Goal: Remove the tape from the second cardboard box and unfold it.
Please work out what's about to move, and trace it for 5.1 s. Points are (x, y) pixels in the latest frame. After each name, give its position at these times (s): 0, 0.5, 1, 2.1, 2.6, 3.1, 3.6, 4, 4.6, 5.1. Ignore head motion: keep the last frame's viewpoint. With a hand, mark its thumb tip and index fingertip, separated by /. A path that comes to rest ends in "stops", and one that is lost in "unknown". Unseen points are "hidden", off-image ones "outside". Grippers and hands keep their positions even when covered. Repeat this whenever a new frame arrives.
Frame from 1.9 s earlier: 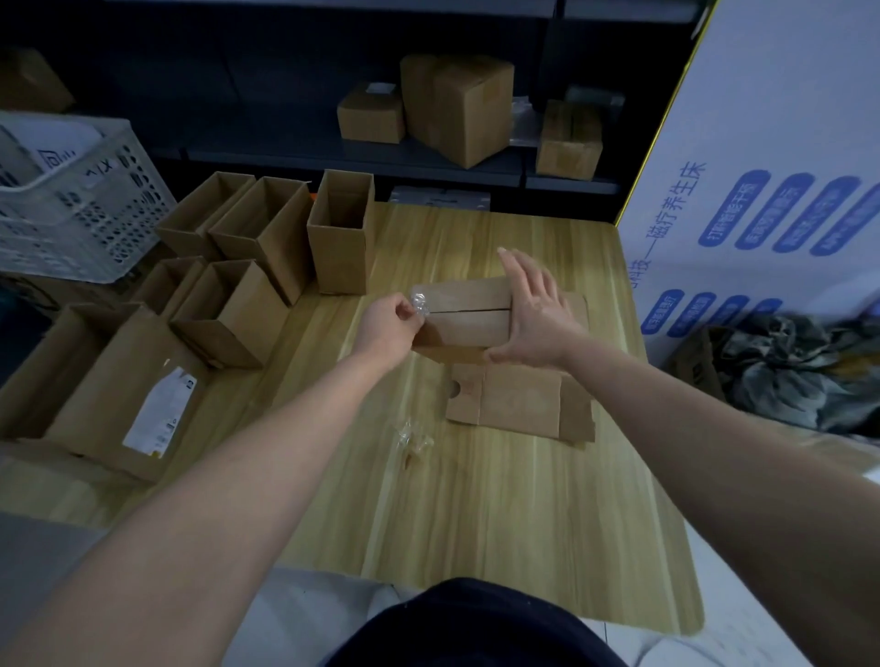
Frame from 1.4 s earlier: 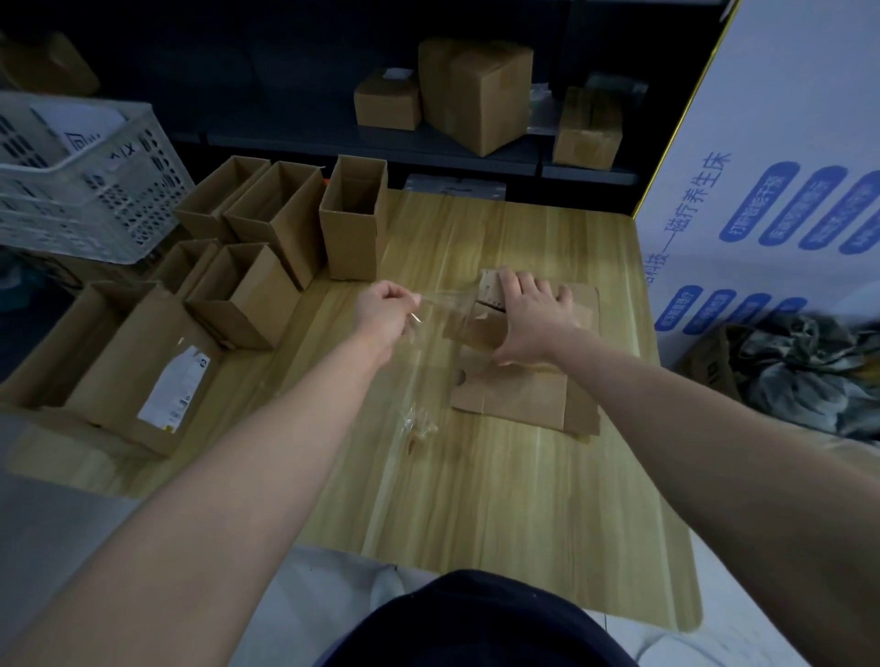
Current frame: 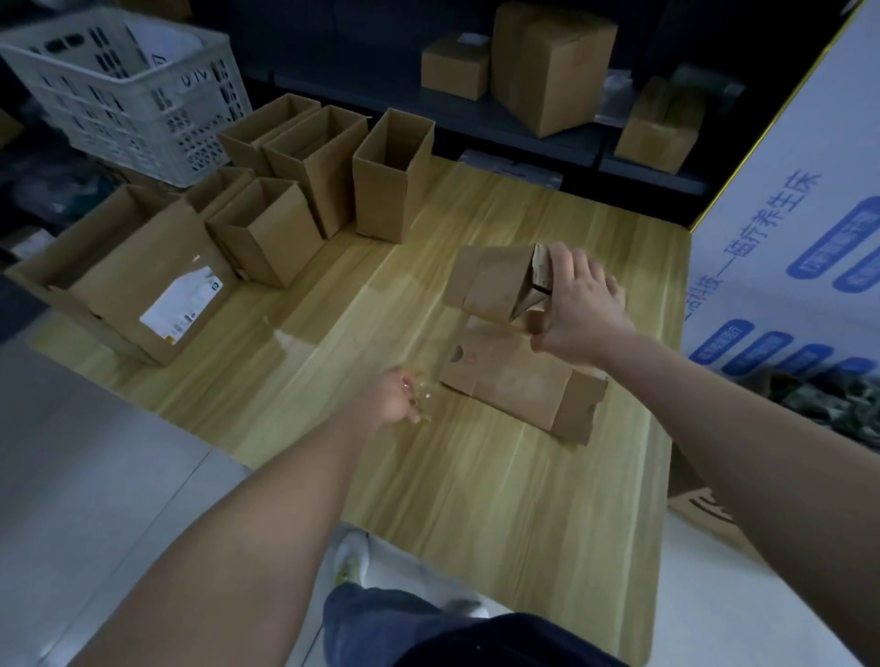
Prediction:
small brown cardboard box: (502, 282) (467, 293) (449, 305) (418, 266) (421, 230) (401, 227) (396, 207) (467, 267) (496, 310) (422, 293)
left hand: (419, 422)/(415, 395) (446, 260)/(428, 265) (411, 283)/(413, 281) (392, 238)/(386, 245) (349, 201)/(370, 224) (333, 207)/(348, 201) (409, 199)/(404, 223) (420, 242)/(422, 253) (459, 303)/(441, 286) (387, 277)/(367, 255)
right hand: (528, 340)/(544, 244) (471, 341)/(490, 240) (463, 312)/(482, 270) (440, 220)/(450, 239) (452, 227)/(520, 210) (481, 237)/(470, 224) (449, 279)/(427, 262) (493, 257)/(527, 262) (533, 311)/(542, 319) (486, 305)/(490, 297)

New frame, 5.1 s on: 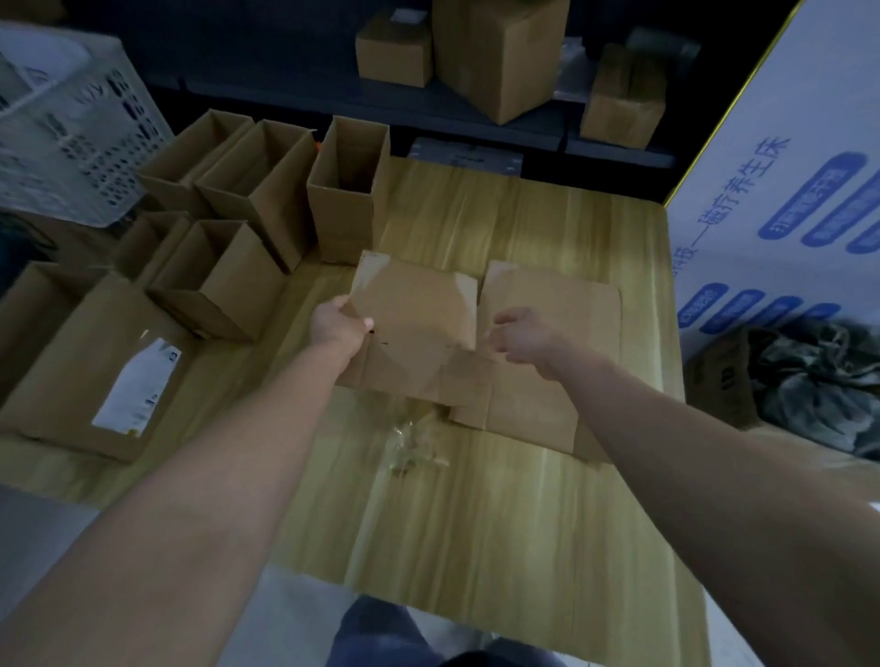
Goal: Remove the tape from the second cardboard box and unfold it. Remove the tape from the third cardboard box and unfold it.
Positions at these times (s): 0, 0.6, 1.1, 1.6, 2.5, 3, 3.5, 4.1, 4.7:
small brown cardboard box: (413, 330) (397, 319) (398, 339) stops
tall brown cardboard box: (349, 188) (349, 188) (339, 174) (318, 117) (504, 297) (528, 364) (538, 372) (544, 380) (539, 381)
strip of clear tape: hidden hidden hidden hidden (436, 275) (478, 337) (496, 351) (491, 354) (485, 361)
left hand: (371, 317)/(343, 293) (374, 312)/(361, 304) (319, 254)/(326, 248) (293, 202)/(272, 164) (407, 294)/(408, 259) (452, 346)/(451, 339) (469, 346)/(468, 352) stops
right hand: (486, 338)/(487, 324) (441, 258)/(443, 248) (361, 213)/(358, 184) (347, 107)/(352, 112) (543, 194)/(547, 221) (577, 287)/(575, 310) (587, 297)/(590, 319) (537, 400)/(537, 288) (541, 409)/(534, 291)

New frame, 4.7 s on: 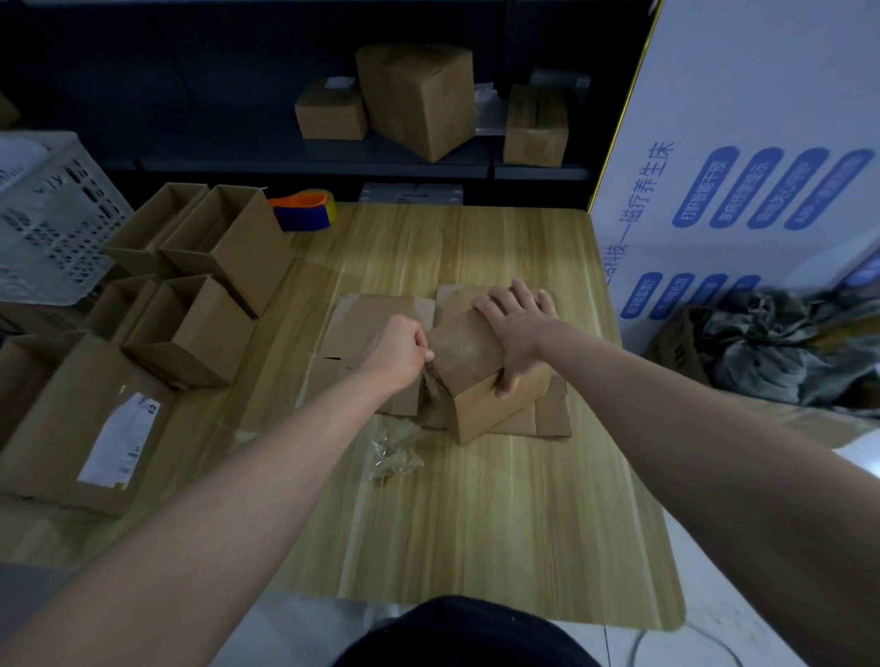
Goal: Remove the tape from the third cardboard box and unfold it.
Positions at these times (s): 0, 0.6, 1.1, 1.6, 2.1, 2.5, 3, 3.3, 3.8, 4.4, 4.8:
tall brown cardboard box: (488, 369) (487, 371) (487, 368) (483, 356) (452, 325) (444, 335) (443, 313) (454, 302) (460, 295) (489, 294) (453, 292)
strip of clear tape: (440, 360) (447, 360) (443, 352) (442, 306) (414, 280) (421, 301) (419, 289) (370, 273) (329, 274) (211, 297) (351, 405)
left hand: (427, 352)/(425, 357) (445, 351)/(439, 347) (433, 348)/(431, 344) (445, 306)/(420, 305) (393, 255)/(377, 252) (419, 299)/(403, 309) (413, 288)/(403, 285) (326, 265)/(322, 268) (254, 280)/(234, 268) (152, 332)/(160, 334) (335, 398)/(344, 391)
right hand: (498, 396)/(475, 295) (498, 394)/(472, 294) (508, 392)/(475, 295) (468, 388)/(433, 279) (462, 339)/(460, 223) (462, 350)/(471, 244) (440, 345)/(445, 241) (457, 340)/(469, 243) (469, 336)/(485, 242) (502, 325)/(537, 254) (467, 326)/(497, 244)

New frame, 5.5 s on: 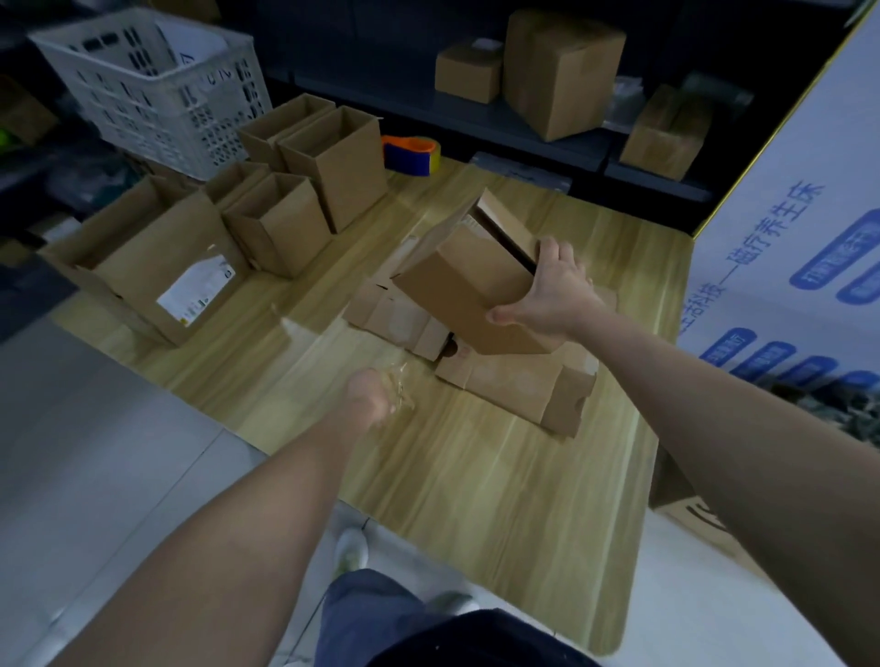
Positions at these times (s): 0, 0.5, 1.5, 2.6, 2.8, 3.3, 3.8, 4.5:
tall brown cardboard box: (477, 275) (468, 259) (375, 235) (362, 256) (360, 250) (372, 155) (371, 159) (370, 148)
crumpled wad of clear tape: (395, 391) (383, 327) (333, 375) stops
left hand: (387, 410)/(380, 406) (369, 301)/(378, 288) (333, 274)/(331, 267) (364, 265)/(337, 236) (359, 243)/(345, 240) (323, 179)/(334, 193) (331, 172)/(334, 178) (332, 140)/(356, 185)
right hand: (486, 314)/(535, 240) (471, 300)/(530, 226) (407, 282)/(466, 203) (394, 208)/(407, 236) (391, 195)/(405, 225) (434, 195)/(516, 173) (468, 193)/(479, 189) (478, 234)/(463, 241)

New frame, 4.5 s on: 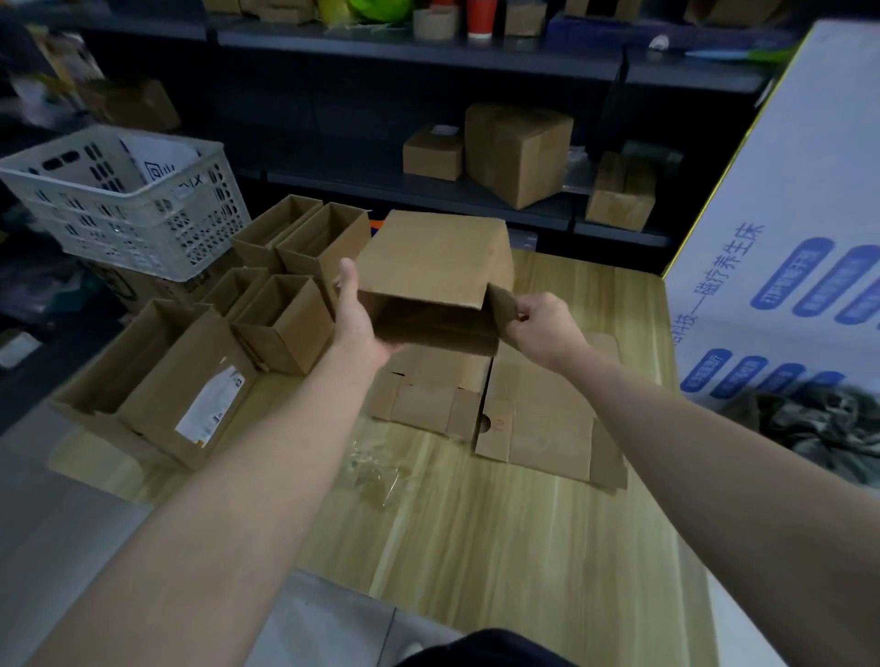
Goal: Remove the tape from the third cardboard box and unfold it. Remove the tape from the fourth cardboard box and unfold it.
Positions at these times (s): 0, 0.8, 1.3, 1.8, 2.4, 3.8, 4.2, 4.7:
tall brown cardboard box: (433, 279) (539, 369) (535, 496) (576, 525) (563, 549) (548, 534) stops
cardboard box with white label: (158, 381) (158, 381) (158, 381) (158, 381) (158, 381) (158, 381) (200, 367) (194, 323)
left hand: (365, 258)/(382, 289) (457, 384)/(463, 368) (520, 432)/(474, 397) (534, 470)/(508, 463) (528, 514)/(500, 472) (185, 373)/(198, 356) (77, 401)/(97, 379) (50, 315)/(35, 309)
right hand: (513, 324)/(499, 332) (568, 382)/(576, 388) (608, 433)/(597, 409) (614, 479)/(654, 437) (596, 535)/(653, 488) (233, 358)/(224, 333) (158, 409)/(135, 395) (143, 290)/(145, 269)

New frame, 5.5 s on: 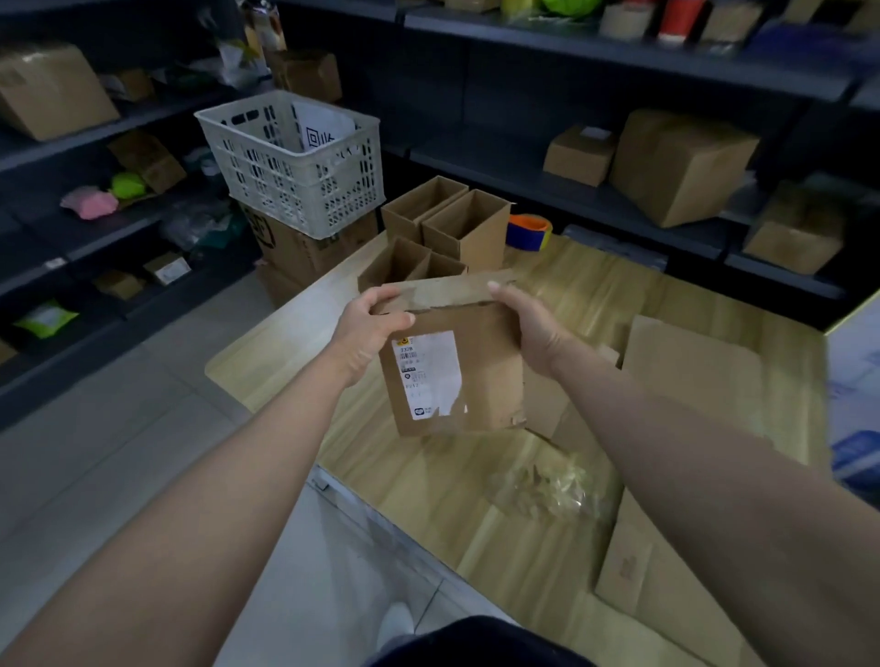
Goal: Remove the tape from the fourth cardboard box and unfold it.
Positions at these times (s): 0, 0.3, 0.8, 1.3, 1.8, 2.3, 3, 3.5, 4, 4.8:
cardboard box with white label: (454, 358) (451, 361) (462, 371) (470, 372) stops
left hand: (412, 315)/(408, 288) (404, 344)/(392, 324) (412, 344)/(405, 322) (433, 330)/(430, 331) (436, 334)/(430, 337) (437, 333)/(432, 331) (408, 326)/(411, 321) (404, 327)/(406, 325) (399, 326)/(407, 331) (417, 325)/(422, 329)
right hand: (480, 288)/(475, 295) (463, 331)/(504, 318) (432, 355)/(458, 291) (443, 355)/(463, 294) (440, 358)/(458, 301) stops

